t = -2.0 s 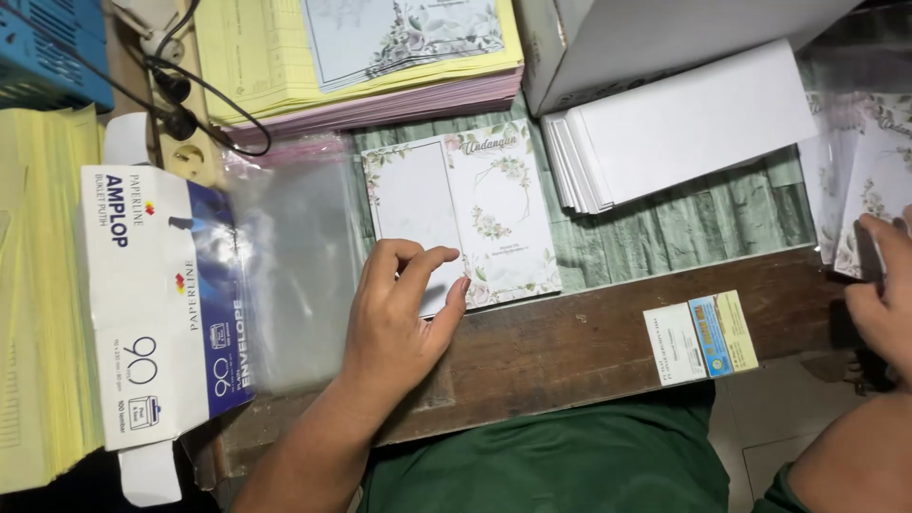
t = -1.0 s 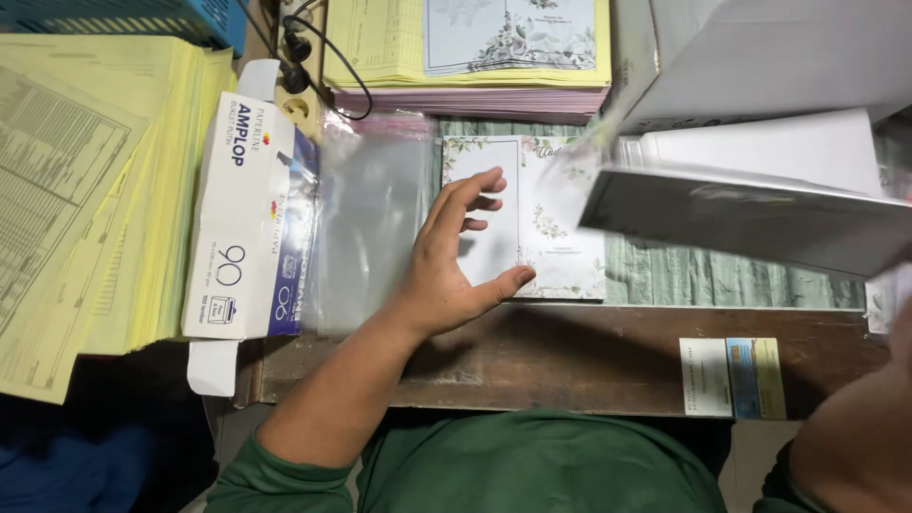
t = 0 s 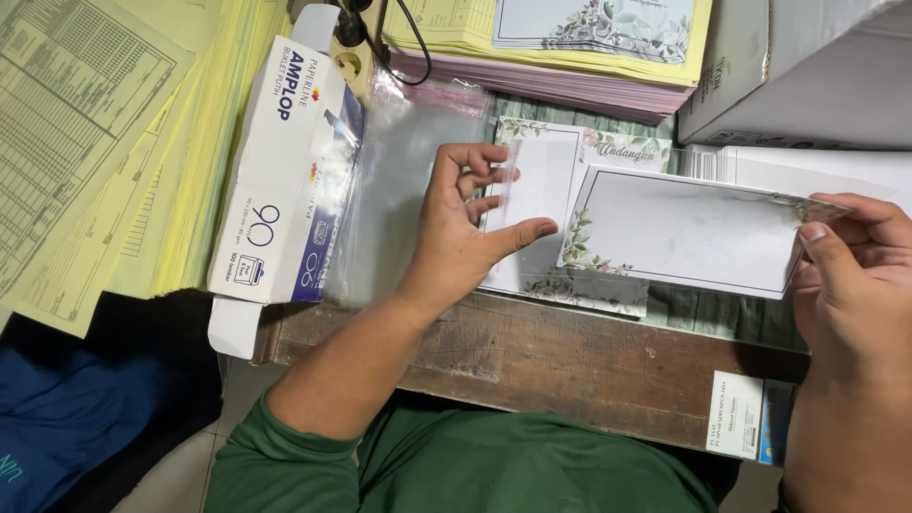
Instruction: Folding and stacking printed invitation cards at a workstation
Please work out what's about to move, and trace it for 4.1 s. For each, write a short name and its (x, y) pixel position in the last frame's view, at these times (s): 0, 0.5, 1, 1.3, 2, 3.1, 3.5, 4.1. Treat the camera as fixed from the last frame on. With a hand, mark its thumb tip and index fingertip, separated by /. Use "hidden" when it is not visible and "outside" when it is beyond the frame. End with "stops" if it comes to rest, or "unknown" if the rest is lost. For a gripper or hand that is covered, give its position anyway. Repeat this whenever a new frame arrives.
floral invitation card: (687, 234) (679, 235) (664, 237) (640, 222) (348, 103) (331, 104) (426, 88) (549, 196)
clear plastic sleeve: (658, 231) (651, 231) (649, 233) (648, 224) (595, 179) (389, 204) (367, 221) (386, 191)
left hand: (546, 227)/(487, 177) (542, 217)/(530, 198) (545, 222)/(547, 191) (524, 198)/(521, 199) (270, 198)/(247, 188) (217, 228)/(145, 209) (274, 178)/(277, 159) (477, 173)/(491, 152)
right hand: (809, 223)/(827, 202) (804, 225)/(820, 206) (791, 234)/(806, 213) (800, 233)/(807, 212) (670, 253)/(661, 250) (395, 317)/(367, 284) (409, 309)/(393, 293) (562, 291)/(586, 154)

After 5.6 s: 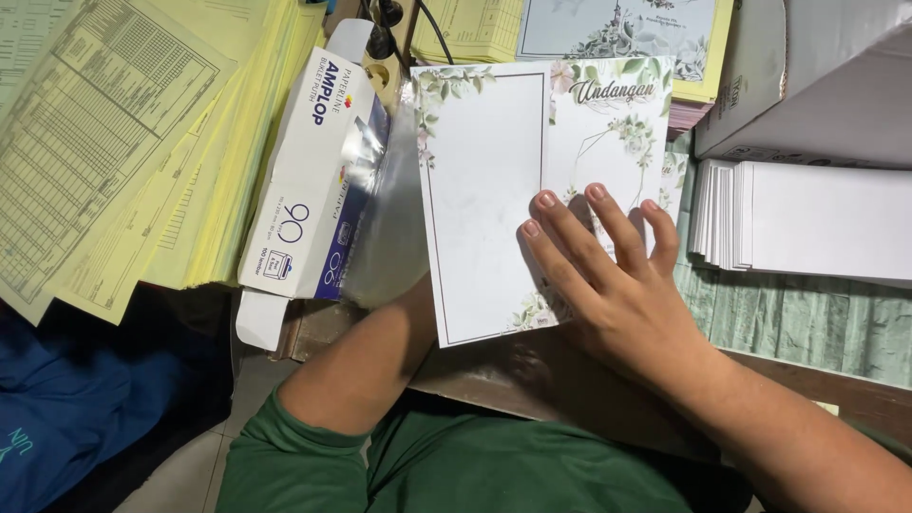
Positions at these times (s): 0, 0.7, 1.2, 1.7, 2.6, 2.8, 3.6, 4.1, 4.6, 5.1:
floral invitation card: (542, 197) (590, 220) (594, 220) (589, 222) (585, 224) (587, 223) hidden hidden hidden hidden
stack of floral invitation cards: (589, 227) (589, 227) (589, 227) (589, 227) (589, 227) (589, 227) (590, 224) (595, 226) (639, 242) (646, 210)
left hand: (536, 213)/(517, 156) (507, 197)/(514, 145) (549, 258)/(557, 212) (546, 281)/(559, 224) (559, 310)/(582, 268) (559, 307)/(582, 266) (558, 311)/(581, 269) (573, 254)/(532, 161) (549, 231)/(555, 208) (543, 225)/(535, 197)
right hand: (568, 277)/(531, 226) (593, 307)/(565, 239) (613, 305)/(553, 257) (604, 323)/(554, 261) (599, 173)/(589, 124) (596, 174)/(587, 125) (598, 198)/(595, 133) (615, 199)/(615, 138) (718, 254)/(748, 191) (667, 242)/(683, 216)

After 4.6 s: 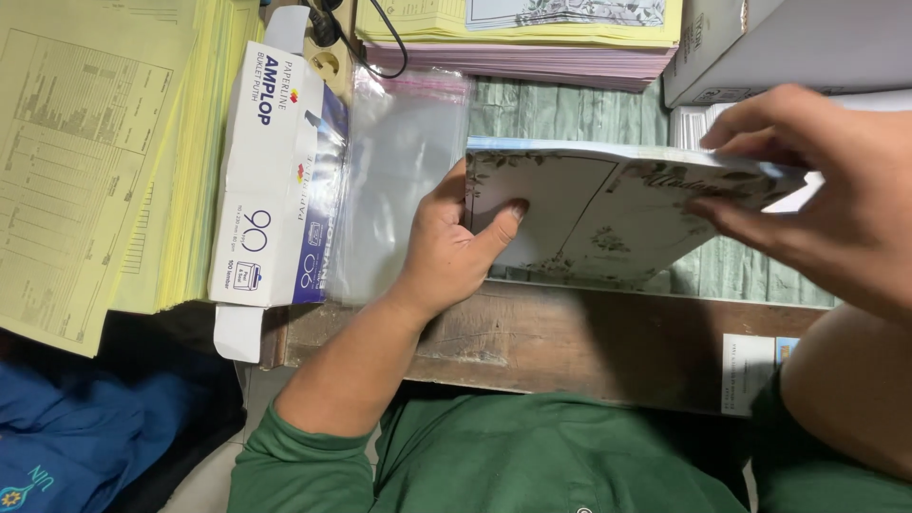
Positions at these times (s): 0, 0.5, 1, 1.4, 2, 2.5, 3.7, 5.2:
stack of floral invitation cards: (606, 207) (611, 172) (613, 174) (617, 175) (610, 169) (616, 159) (595, 153) (567, 175)
left hand: (518, 206)/(521, 181) (511, 201)/(498, 173) (520, 200)/(489, 156) (520, 204)/(514, 180) (516, 192)/(496, 172) (506, 201)/(500, 172) (491, 194)/(475, 153) (518, 194)/(470, 130)
right hand: (692, 208)/(715, 138) (642, 202)/(655, 172) (635, 201)/(641, 171) (633, 210)/(659, 168) (635, 211)/(655, 172) (636, 210)/(679, 166) (653, 206)/(706, 152) (618, 231)/(654, 145)

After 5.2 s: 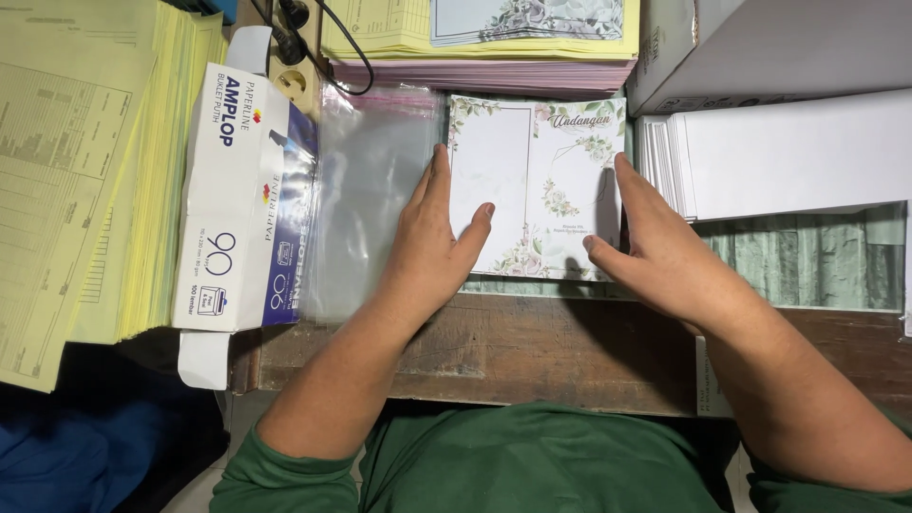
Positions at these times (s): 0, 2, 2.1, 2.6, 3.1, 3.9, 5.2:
stack of floral invitation cards: (533, 188) (515, 180) stops
floral invitation card: hidden (707, 209) (688, 209) (672, 216) (660, 218) (640, 222) (255, 101)
clear plastic sleeve: hidden (676, 217) (645, 215) (635, 220) (636, 219) (638, 221) (440, 240)
left hand: (487, 208)/(437, 146) (515, 290)/(494, 162) (500, 227)/(505, 180) (504, 240)/(422, 189) (490, 229)/(432, 237) (514, 247)/(512, 229) (179, 226)/(181, 214)
right hand: (587, 242)/(617, 155) (848, 231)/(855, 232) (817, 167)/(795, 136) (794, 170)/(812, 131) (769, 169)/(797, 130) (760, 174)/(785, 134) (415, 317)/(394, 313)

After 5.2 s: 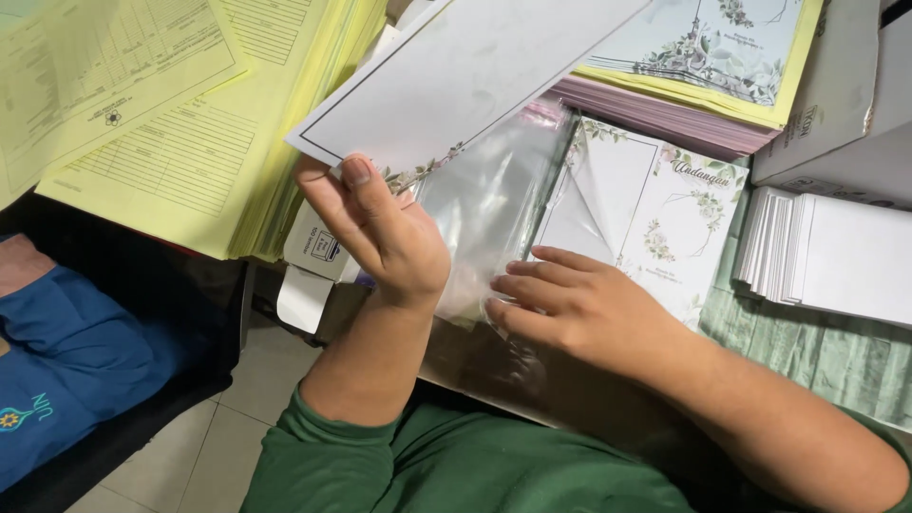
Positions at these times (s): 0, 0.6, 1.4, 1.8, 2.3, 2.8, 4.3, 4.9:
floral invitation card: (463, 71) (511, 78) (549, 97) (518, 90) (431, 76) (454, 72) (598, 191) (714, 196)
clear plastic sleeve: (563, 249) (558, 254) (539, 265) (509, 231) (511, 196) (492, 206) (545, 190) (545, 190)
left hand: (353, 168)/(355, 157) (374, 165)/(359, 132) (383, 177)/(377, 148) (365, 172)/(346, 141) (294, 184)/(312, 189) (304, 180)/(313, 185) (594, 250)/(569, 138) (713, 234)/(686, 142)
right hand: (515, 316)/(496, 306) (540, 329)/(550, 306) (573, 331)/(545, 301) (578, 272)/(580, 252) (540, 275)/(540, 253) (510, 279)/(485, 264) (592, 298)/(635, 147) (720, 273)/(708, 145)

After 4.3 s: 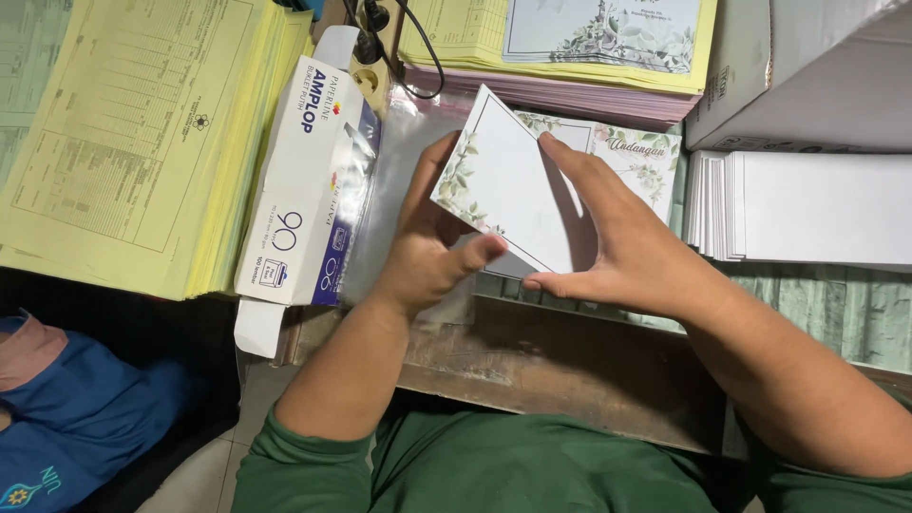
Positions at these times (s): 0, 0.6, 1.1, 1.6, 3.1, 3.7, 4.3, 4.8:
floral invitation card: (510, 185) (613, 174) (556, 150) (537, 173) (658, 144) (648, 140) (607, 103) (607, 195)
left hand: (504, 242)/(476, 141) (609, 210)/(581, 127) (541, 161)/(545, 121) (516, 152)/(491, 93) (483, 180)/(535, 149) (565, 184)/(528, 191) (521, 153)/(500, 114) (527, 211)/(532, 150)
right hand: (527, 287)/(544, 139) (629, 246)/(608, 126) (716, 172)/(632, 120) (609, 233)/(609, 146) (748, 108)/(810, 93) (748, 113)/(795, 109) (681, 129)/(700, 89) (653, 196)/(716, 83)

